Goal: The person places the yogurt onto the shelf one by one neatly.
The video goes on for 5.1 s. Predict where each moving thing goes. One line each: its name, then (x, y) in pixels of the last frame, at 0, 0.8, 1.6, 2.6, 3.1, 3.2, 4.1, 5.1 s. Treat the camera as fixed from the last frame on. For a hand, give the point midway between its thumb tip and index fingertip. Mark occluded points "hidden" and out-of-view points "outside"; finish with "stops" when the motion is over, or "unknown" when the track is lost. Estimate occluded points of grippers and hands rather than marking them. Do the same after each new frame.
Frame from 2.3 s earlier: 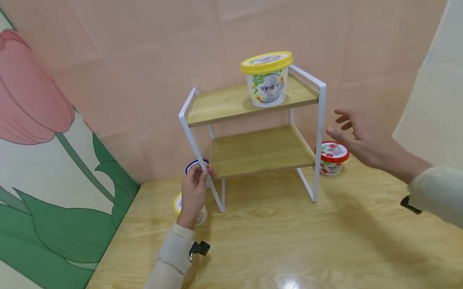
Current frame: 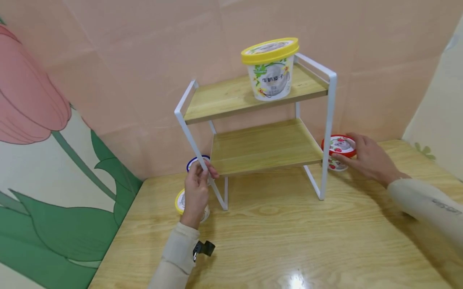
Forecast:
red-lidded strawberry yogurt tub: (339, 153) (342, 155) (343, 158) (346, 162) (346, 163) (346, 164) (348, 168) (350, 172)
right hand: (349, 146) (353, 151) (356, 152) (358, 156) (358, 158) (359, 159) (362, 163) (364, 167)

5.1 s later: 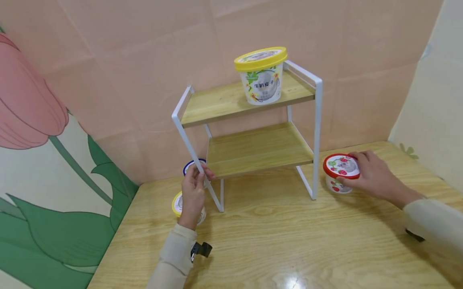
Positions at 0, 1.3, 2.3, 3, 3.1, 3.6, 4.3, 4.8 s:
red-lidded strawberry yogurt tub: (340, 173) (334, 180) (334, 183) (335, 186) (336, 187) (336, 188) (337, 191) (337, 193)
right hand: (353, 168) (345, 176) (343, 179) (345, 182) (346, 183) (347, 185) (348, 187) (349, 190)

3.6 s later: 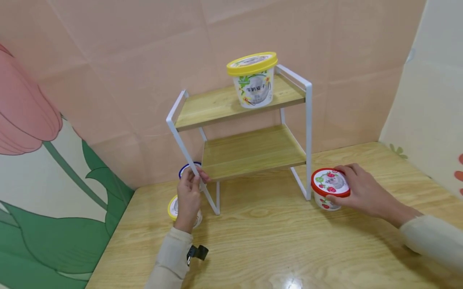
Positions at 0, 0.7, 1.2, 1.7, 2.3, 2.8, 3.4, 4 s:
red-lidded strawberry yogurt tub: (329, 189) (330, 191) (330, 194) (329, 197) (326, 201) stops
left hand: (209, 172) (209, 172) (209, 172) (209, 172) (209, 172) (211, 158) (216, 165) (217, 177)
right hand: (340, 185) (341, 187) (341, 190) (341, 194) (337, 198) stops

